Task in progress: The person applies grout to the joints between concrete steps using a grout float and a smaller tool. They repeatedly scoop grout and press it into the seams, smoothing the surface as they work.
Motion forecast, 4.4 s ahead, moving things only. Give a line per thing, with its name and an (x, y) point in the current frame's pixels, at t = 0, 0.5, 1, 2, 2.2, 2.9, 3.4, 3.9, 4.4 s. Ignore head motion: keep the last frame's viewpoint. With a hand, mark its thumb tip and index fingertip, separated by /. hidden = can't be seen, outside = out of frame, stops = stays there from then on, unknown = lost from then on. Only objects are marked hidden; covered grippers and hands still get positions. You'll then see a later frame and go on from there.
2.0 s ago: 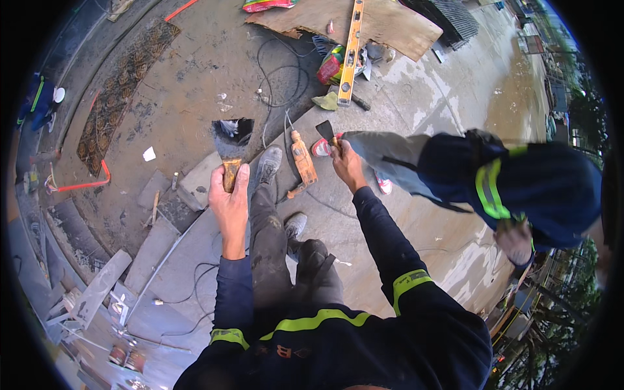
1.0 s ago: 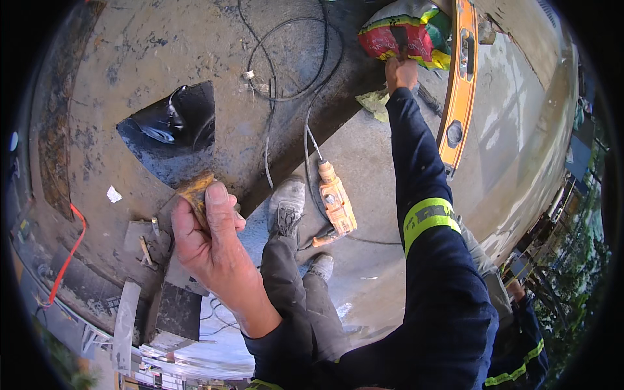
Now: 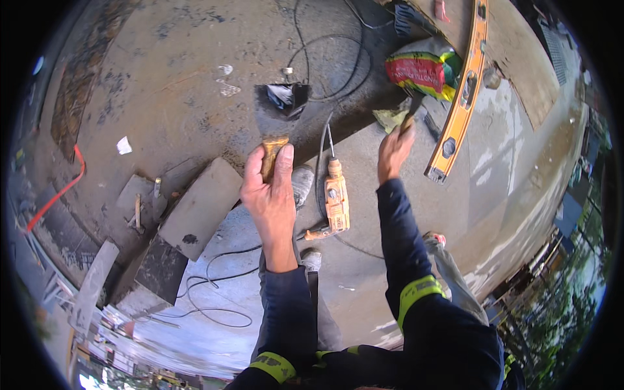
wide putty knife with wooden handle: (277, 127) (244, 356) outside outside outside (194, 385) (198, 376) (171, 339) (170, 326)
narrow putty knife with wooden handle: (410, 115) (396, 376) outside outside outside outside (227, 385) (195, 289) (180, 269)
left hand: (281, 151)/(270, 149) (245, 371)/(237, 350) outside outside/(129, 387) outside outside/(182, 381) (189, 384)/(182, 371) (176, 344)/(169, 330) (174, 325)/(168, 320)
right hand: (399, 129)/(408, 121) (406, 382)/(363, 373) outside outside outside outside (233, 388)/(231, 387) (191, 295)/(195, 288) (176, 273)/(182, 266)

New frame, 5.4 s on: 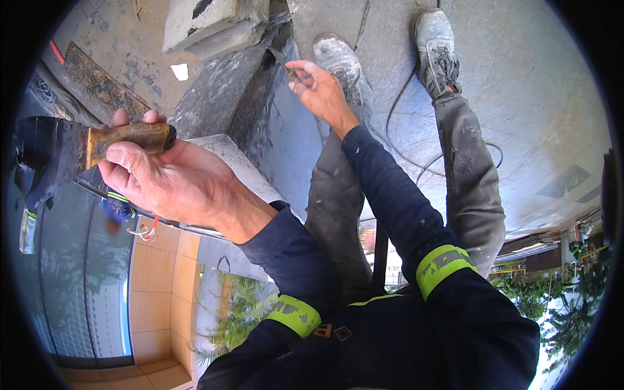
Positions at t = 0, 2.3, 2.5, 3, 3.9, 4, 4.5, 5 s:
wide putty knife with wooden handle: (83, 148) (190, 251) (191, 268) (196, 264) (201, 261) (200, 261) (200, 259) (200, 255)
narrow putty knife with wooden handle: (288, 68) (286, 86) (278, 84) (293, 98) (286, 86) (285, 90) (282, 100) (267, 105)
left hand: (106, 155)/(103, 139) (220, 265)/(198, 237) (225, 279)/(200, 254) (230, 279)/(205, 253) (233, 276)/(209, 253) (233, 276)/(209, 253) (236, 274)/(212, 250) (234, 270)/(210, 248)
right hand: (292, 85)/(290, 66) (284, 99)/(286, 76) (277, 98)/(277, 75) (296, 110)/(292, 88) (288, 98)/(282, 77) (288, 103)/(281, 81) (289, 120)/(282, 92) (270, 124)/(267, 93)

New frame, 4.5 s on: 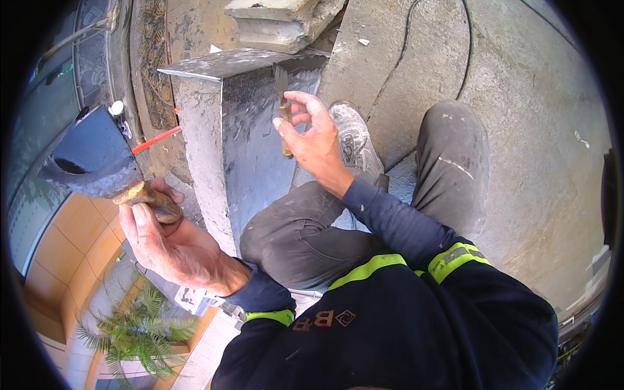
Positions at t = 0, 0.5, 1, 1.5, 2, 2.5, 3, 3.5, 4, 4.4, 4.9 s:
wide putty knife with wooden handle: (113, 175) (116, 174) (116, 176) (135, 152) (186, 119) (150, 131) (149, 145) stops
narrow putty knife with wooden handle: (284, 104) (268, 103) (292, 103) (267, 116) (261, 94) (308, 87) (257, 108) (256, 107) (283, 108) (267, 112) (256, 134)
left hand: (134, 218)/(130, 183) (135, 215)/(129, 182) (135, 216)/(134, 182) (146, 192)/(142, 166) (183, 156)/(170, 143) (155, 167)/(141, 154) (153, 182)/(147, 160) stops
right hand: (279, 125)/(287, 99) (260, 121)/(274, 94) (284, 116)/(294, 96) (266, 135)/(272, 106) (311, 116)/(267, 86) (319, 110)/(308, 79) (248, 127)/(264, 100) (245, 125)/(262, 99) (275, 123)/(284, 101) (261, 127)/(270, 102) (254, 153)/(259, 119)

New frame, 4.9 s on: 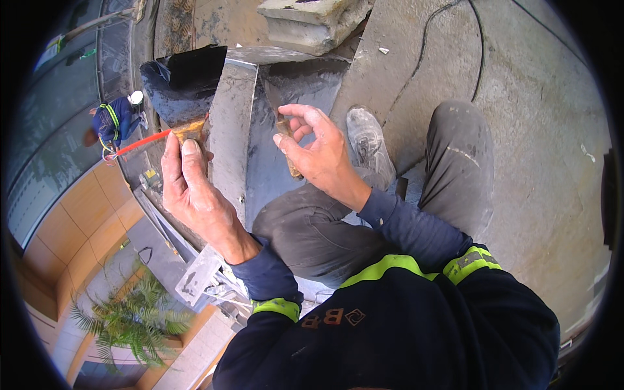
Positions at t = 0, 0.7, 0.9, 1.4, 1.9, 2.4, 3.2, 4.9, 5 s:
wide putty knife with wooden handle: (185, 113) (184, 116) (183, 117) (183, 117) (185, 118) (185, 116) (200, 116) (235, 96) (215, 100)
narrow putty knife with wooden handle: (281, 121) (266, 102) (266, 105) (292, 111) (279, 128) (300, 101) hidden (255, 13) outside
left hand: (183, 145)/(176, 130) (182, 149)/(177, 132) (181, 150)/(177, 133) (183, 150)/(172, 134) (185, 150)/(176, 135) (185, 148)/(175, 134) (195, 152)/(190, 133) (221, 148)/(229, 104) (202, 159)/(211, 105)
right hand: (278, 137)/(285, 107) (256, 123)/(272, 93) (256, 126)/(271, 97) (283, 129)/(293, 102) (280, 142)/(286, 114) (292, 111)/(302, 94) (309, 132)/(307, 105) (372, 39)/(241, 9) outside

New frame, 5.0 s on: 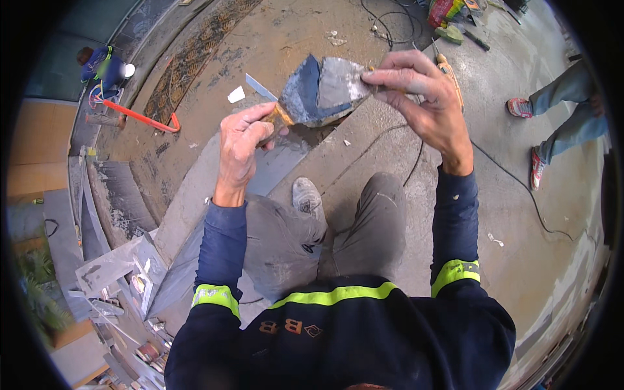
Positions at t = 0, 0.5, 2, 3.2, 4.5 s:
wide putty knife with wooden handle: (291, 105) (216, 78) (193, 199) (190, 194) (198, 182)
narrow putty knife with wooden handle: (361, 83) (357, 103) (331, 129) stops
left hand: (262, 127)/(280, 106) (211, 99)/(222, 83) (216, 221)/(208, 203) (216, 218)/(200, 200) (220, 204)/(209, 188)
right hand: (387, 98)/(372, 80) (364, 97)/(361, 94) (331, 128)/(333, 122) stops

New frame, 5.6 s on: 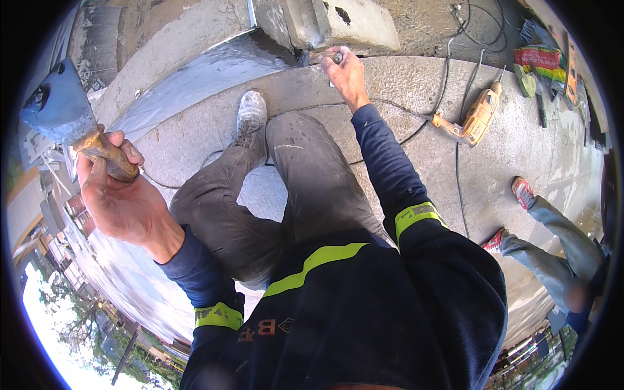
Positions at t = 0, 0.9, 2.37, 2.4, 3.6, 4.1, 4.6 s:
wide putty knife with wooden handle: (80, 127) (81, 123) (82, 116) (81, 114) (80, 111) (80, 112) (91, 120)
narrow putty knife with wooden handle: (320, 57) (315, 51) (306, 39) (306, 35) (295, 11) (295, 6) outside
left hand: (89, 167)/(93, 130) (91, 167)/(96, 127) (92, 160)/(97, 123) (92, 159)/(97, 122) (88, 156)/(94, 120) (86, 161)/(93, 118) (89, 148)/(101, 119)
right hand: (322, 59)/(330, 53) (322, 52)/(328, 48) (319, 34)/(326, 28) (319, 33)/(326, 27) (315, 6)/(320, 6) outside (399, 1)/outside

